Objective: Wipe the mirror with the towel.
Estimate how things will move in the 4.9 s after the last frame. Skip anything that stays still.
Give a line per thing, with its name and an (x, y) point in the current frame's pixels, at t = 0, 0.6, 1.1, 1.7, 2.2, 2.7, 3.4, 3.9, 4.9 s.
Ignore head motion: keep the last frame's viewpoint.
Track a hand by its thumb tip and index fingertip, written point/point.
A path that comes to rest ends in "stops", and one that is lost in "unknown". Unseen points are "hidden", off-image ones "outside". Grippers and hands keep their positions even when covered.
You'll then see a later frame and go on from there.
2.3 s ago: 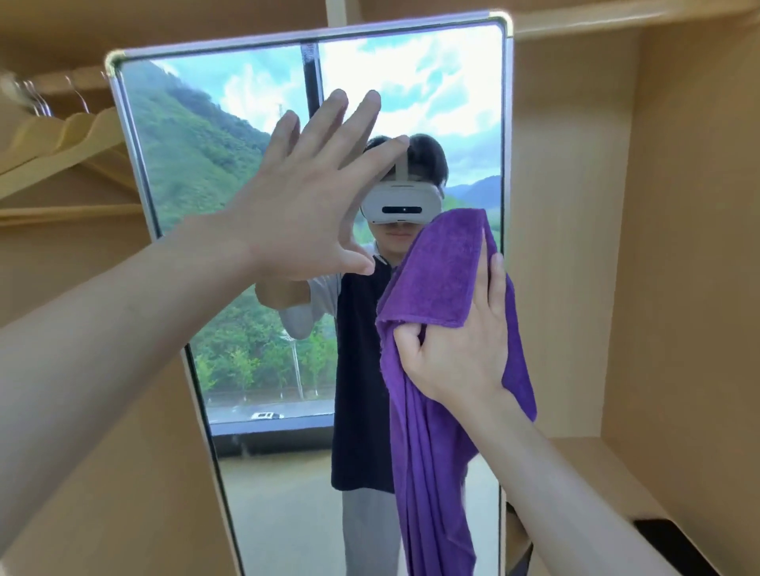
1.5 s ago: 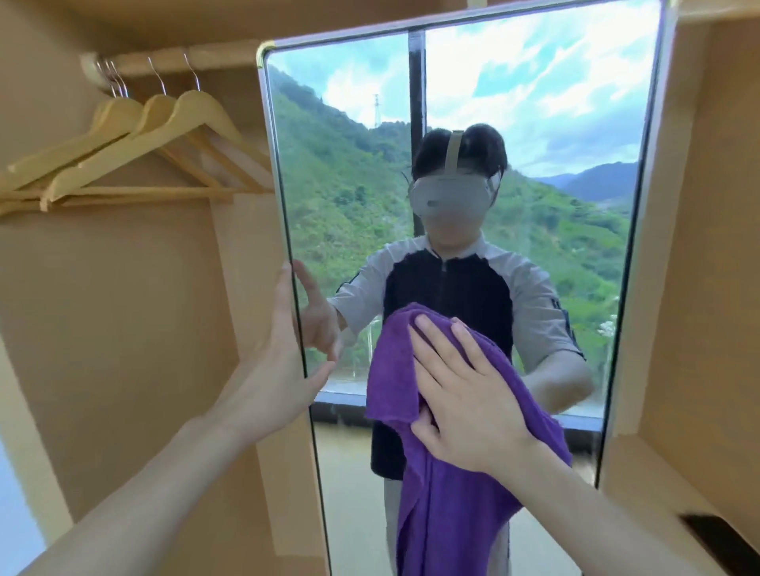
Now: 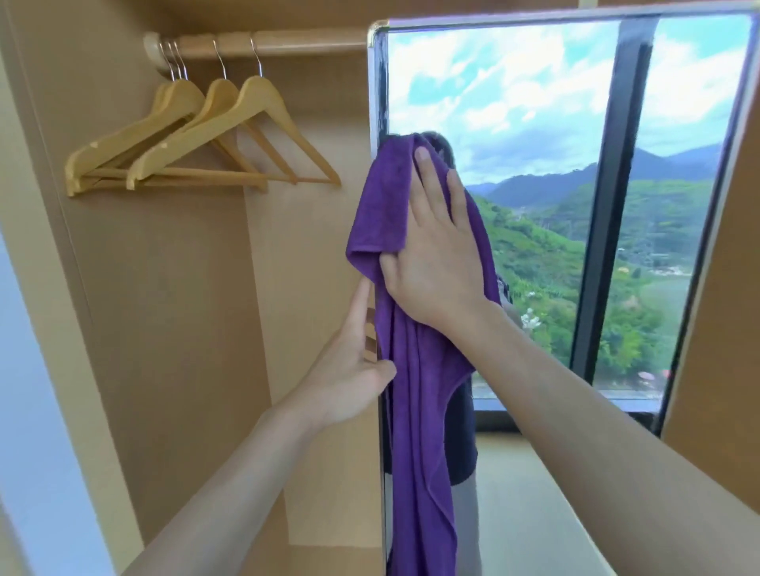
purple towel: (418, 321) (461, 472) (473, 425) (490, 471) (482, 496) (542, 503) (609, 503) (578, 511) (398, 471)
left hand: (390, 359)/(389, 270) (397, 385)/(406, 347) (423, 432)/(407, 364) (414, 437)/(410, 372) (412, 436)/(406, 370) (458, 473)/(375, 399) (464, 477)/(376, 411) (473, 484)/(378, 417) (391, 505)/(387, 451)
right hand: (387, 233)/(401, 165) (445, 453)/(474, 401) (433, 430)/(468, 363) (477, 444)/(524, 380) (474, 474)/(480, 408) (522, 494)/(556, 446) (589, 510)/(625, 456) (551, 560)/(591, 485) (383, 443)/(396, 390)

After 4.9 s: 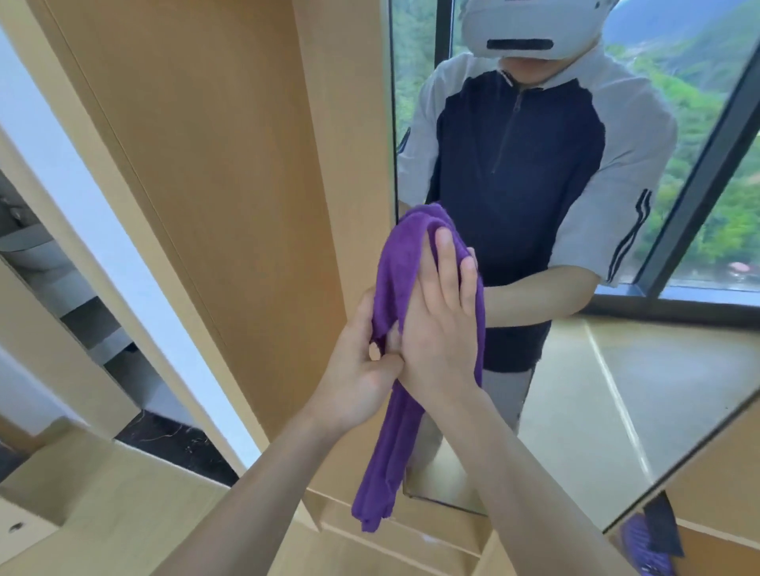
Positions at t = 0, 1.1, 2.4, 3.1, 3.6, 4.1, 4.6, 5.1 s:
purple towel: (410, 321) (424, 418) (604, 456) (592, 486) (690, 407) (606, 497) (431, 429) (398, 375)
left hand: (396, 350)/(404, 299) (414, 336)/(414, 262) (465, 362)/(386, 304) (468, 365)/(387, 309) (468, 366)/(389, 318) (468, 367)/(395, 313) (389, 402)/(413, 358) (402, 395)/(418, 353)
right hand: (401, 291)/(418, 231) (443, 417)/(444, 362) (578, 483)/(624, 434) (595, 484)/(609, 457) (669, 411)/(733, 373) (592, 476)/(624, 469) (436, 461)/(438, 405) (405, 400)/(415, 349)

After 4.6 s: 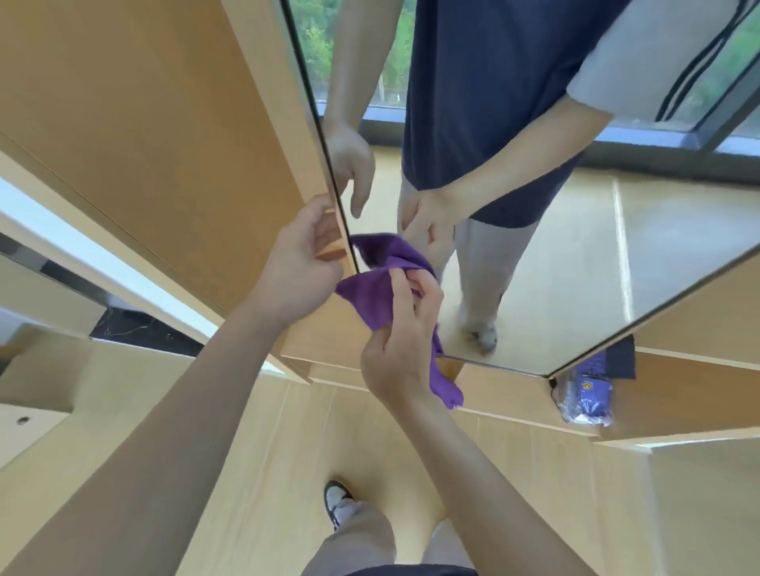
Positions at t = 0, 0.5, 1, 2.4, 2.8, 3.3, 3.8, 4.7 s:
purple towel: (386, 297) (336, 239) (357, 261) (383, 323) (380, 330) (414, 337) (510, 372) (510, 307)
left hand: (330, 274)/(353, 214) (347, 263)/(362, 208) (357, 229)/(342, 228) (357, 221)/(357, 222) (358, 220)/(358, 218) (369, 215)/(370, 214) (384, 260)/(370, 266) (371, 285)/(357, 295)
right hand: (394, 330)/(393, 269) (348, 269)/(354, 202) (385, 291)/(378, 227) (372, 340)/(360, 334) (377, 341)/(370, 337) (414, 354)/(405, 353) (512, 391)/(504, 393) (514, 317)/(512, 335)

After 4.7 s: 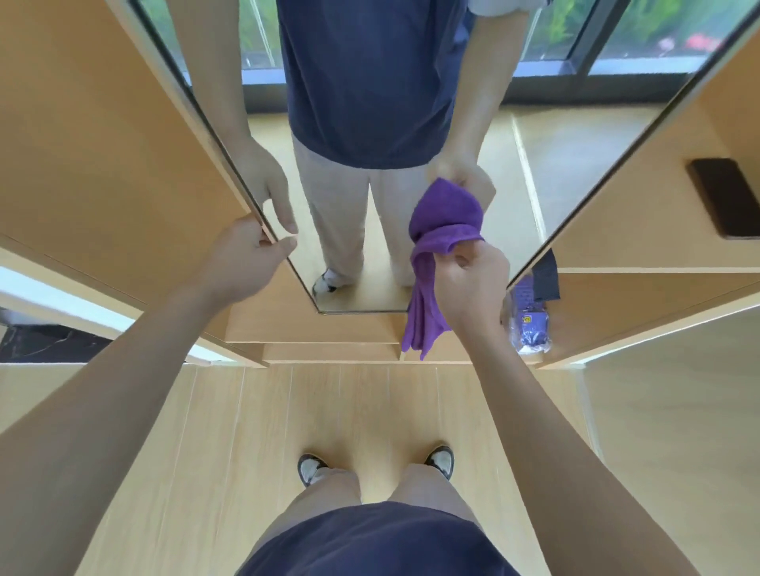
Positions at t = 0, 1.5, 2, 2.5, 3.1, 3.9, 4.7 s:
purple towel: (437, 243) (364, 271) (437, 325) (485, 301) (365, 308) (296, 258) (478, 234)
left hand: (291, 242)/(278, 256) (273, 262)/(287, 249) unknown
right hand: (443, 254)/(442, 271) (364, 285)/(360, 299) (478, 318)/(476, 327) (485, 322)/(485, 325) (363, 331)/(350, 337) (304, 273)/(295, 290) (523, 194)/(522, 219)

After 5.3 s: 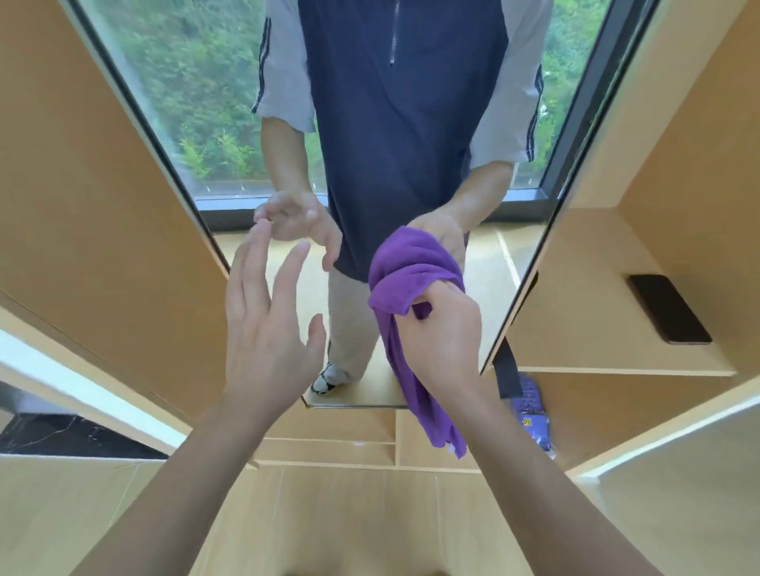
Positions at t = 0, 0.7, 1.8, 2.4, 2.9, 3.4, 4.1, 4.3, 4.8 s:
purple towel: (410, 297) (448, 257) (463, 341) (543, 256) (533, 178) (583, 203) (563, 179) outside outside
left hand: (313, 312)/(293, 246) (409, 307)/(414, 309) (590, 221)/(538, 233) (493, 147)/(528, 129) (507, 122)/outside (485, 65)/outside outside outside unknown
right hand: (404, 303)/(406, 306) (486, 232)/(469, 230) (519, 374)/(494, 384) (470, 257)/(490, 219) (584, 15)/outside (596, 10)/(609, 2) outside/(611, 0) unknown

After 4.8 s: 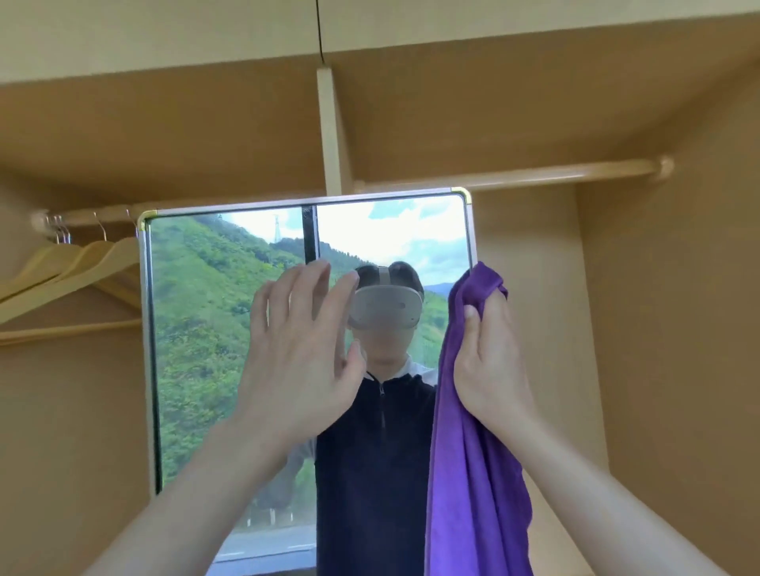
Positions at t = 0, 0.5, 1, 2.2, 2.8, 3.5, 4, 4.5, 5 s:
purple towel: (475, 439) (483, 322) (429, 321) (240, 345) (263, 327) (237, 330) (254, 330) (241, 325) (222, 340)
left hand: (353, 344)/(346, 282) (299, 252)/(280, 203) (295, 257)/(286, 201) (157, 243)/(184, 196) (159, 221)/(183, 218) (170, 196)/(210, 192) (284, 211)/(261, 215) (254, 204)/(250, 214) (219, 197)/(200, 231)
right hand: (471, 306)/(461, 314) (405, 184)/(420, 155) (352, 208)/(372, 202) (178, 257)/(187, 208) (248, 215)/(226, 221) (271, 197)/(234, 211) (306, 196)/(270, 187) (336, 192)/(322, 191) (236, 227)/(240, 202)

